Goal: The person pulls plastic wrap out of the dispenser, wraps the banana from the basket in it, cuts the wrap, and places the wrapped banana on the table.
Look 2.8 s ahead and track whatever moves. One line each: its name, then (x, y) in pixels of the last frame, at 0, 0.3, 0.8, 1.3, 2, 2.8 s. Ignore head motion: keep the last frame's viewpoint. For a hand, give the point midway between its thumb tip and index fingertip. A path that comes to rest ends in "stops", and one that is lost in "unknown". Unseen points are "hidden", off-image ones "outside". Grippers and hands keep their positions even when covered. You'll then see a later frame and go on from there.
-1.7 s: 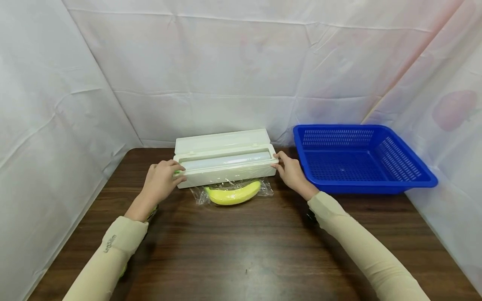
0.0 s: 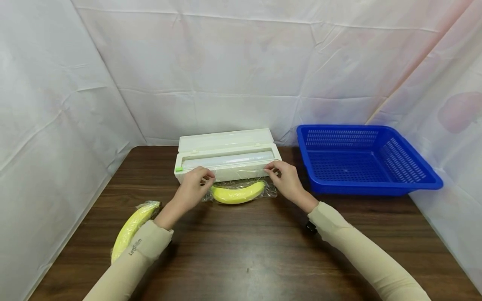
left hand: (212, 180) (220, 187) (223, 200) (219, 176) (223, 186) unknown
right hand: (264, 171) (253, 180) (250, 193) (250, 175) (251, 182) unknown

